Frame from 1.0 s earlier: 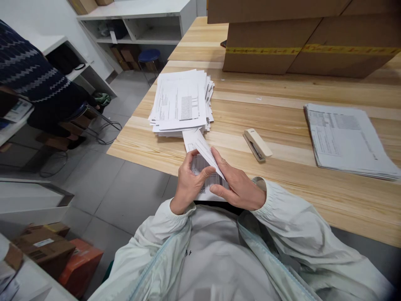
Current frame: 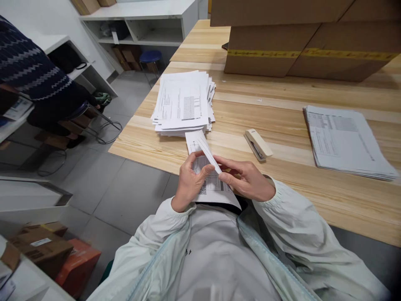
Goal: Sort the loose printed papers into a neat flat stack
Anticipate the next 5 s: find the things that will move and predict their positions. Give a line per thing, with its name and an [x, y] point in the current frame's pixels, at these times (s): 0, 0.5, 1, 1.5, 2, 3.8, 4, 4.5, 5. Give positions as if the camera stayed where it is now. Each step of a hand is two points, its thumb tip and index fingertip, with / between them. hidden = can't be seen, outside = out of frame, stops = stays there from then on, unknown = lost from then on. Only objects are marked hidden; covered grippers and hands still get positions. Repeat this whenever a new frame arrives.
printed forms with QR code: [209, 171] [208, 170] [212, 159] [222, 169] [225, 167] [206, 163] [207, 166] [227, 181] [215, 165]
left hand: [216, 163]/[207, 155] [216, 164]/[209, 153] [201, 158]/[182, 138] [189, 153]/[191, 159] [212, 172]/[221, 166] [198, 171]/[193, 159] [197, 170]/[203, 162] [205, 182]/[206, 179] [202, 170]/[188, 146]
right hand: [217, 176]/[210, 158] [218, 176]/[207, 158] [229, 162]/[224, 168] [236, 169]/[230, 168] [237, 161]/[232, 157] [211, 171]/[211, 173] [209, 171]/[210, 172] [248, 177]/[259, 159] unknown

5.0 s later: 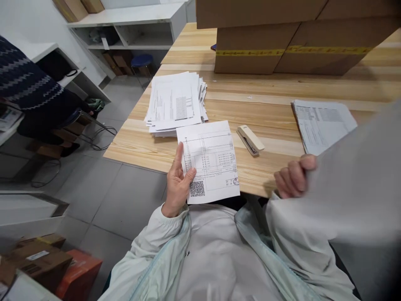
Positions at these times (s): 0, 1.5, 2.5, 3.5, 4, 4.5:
printed forms with QR code: [209, 162] [264, 166] [242, 156] [287, 178] [298, 186] [301, 188]
left hand: [197, 167]/[182, 145] [207, 164]/[208, 156] [212, 152]/[195, 125] [253, 187]/[261, 184] [276, 197]/[284, 193] [273, 193]/[280, 186]

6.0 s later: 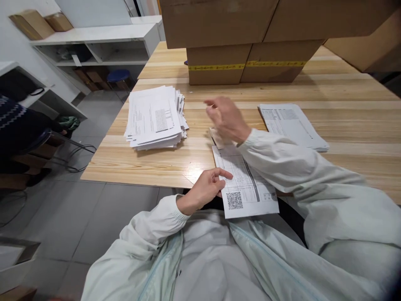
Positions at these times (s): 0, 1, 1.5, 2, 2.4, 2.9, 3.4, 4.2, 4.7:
printed forms with QR code: [244, 184] [281, 136] [293, 120] [291, 128] stops
printed sheets with gray table: [154, 113] [154, 113] [154, 113] [154, 113] [154, 113] [152, 111] [153, 111] [154, 112] [179, 141]
left hand: [226, 184]/[232, 180] [206, 157]/[202, 151] [206, 158]/[204, 153] [175, 144]/[177, 141] [177, 136]/[171, 128] [174, 130]/[172, 128] [162, 125]/[167, 114] [174, 135]/[171, 120] [192, 163]/[198, 158]

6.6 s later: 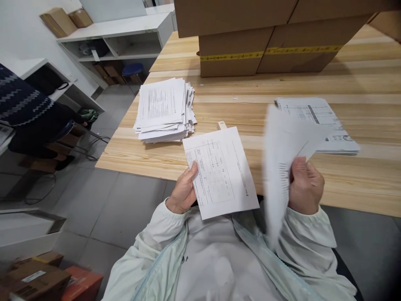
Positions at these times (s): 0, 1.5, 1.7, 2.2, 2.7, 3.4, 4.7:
printed sheets with gray table: [221, 172] [249, 138] [258, 178] [257, 181] [258, 178] [255, 189] [312, 122]
cream stapler: [222, 125] [222, 125] [222, 125] [222, 125] [222, 125] [223, 139] [226, 137]
left hand: [198, 160]/[212, 159] [212, 174]/[177, 149] [229, 188]/[231, 168] [238, 174]/[238, 172] [231, 172]/[238, 163] [232, 171]/[237, 162] [206, 156]/[204, 150]

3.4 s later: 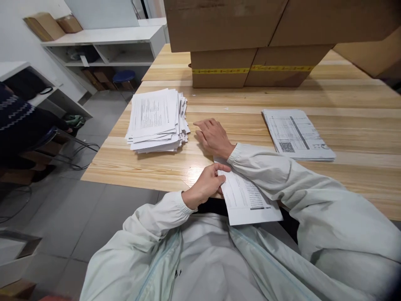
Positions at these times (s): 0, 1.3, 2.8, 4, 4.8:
printed sheets with gray table: [249, 196] [296, 133] stops
printed sheets with dense text: [154, 114] [154, 114] [152, 113] [153, 113] [191, 154]
left hand: [226, 180]/[231, 170] [200, 166]/[199, 160] [168, 127]/[166, 115] [157, 126]/[162, 127] [192, 188]/[198, 189]
right hand: [197, 130]/[194, 124] [337, 126]/[337, 123] [229, 163]/[223, 158] [228, 162]/[222, 158] [206, 156]/[199, 167]

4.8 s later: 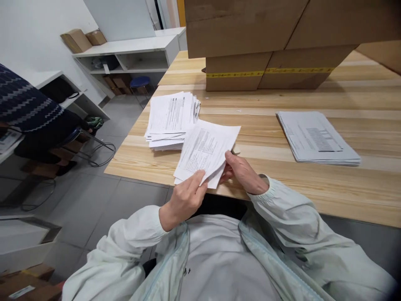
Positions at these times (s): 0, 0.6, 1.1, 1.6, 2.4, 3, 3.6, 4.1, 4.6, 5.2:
printed sheets with dense text: [207, 152] [242, 180] [223, 175] [234, 177] [223, 152] [249, 145] [275, 196] [269, 184] [267, 195] [264, 185]
left hand: [206, 184]/[212, 187] [209, 166]/[225, 165] [205, 165]/[214, 163] [203, 163]/[213, 161] [207, 160]/[203, 156] unknown
right hand: [221, 154]/[213, 165] [257, 184]/[251, 178] [364, 166]/[326, 171] [253, 171]/[254, 179] [233, 159]/[231, 151] [273, 168]/[273, 186] unknown

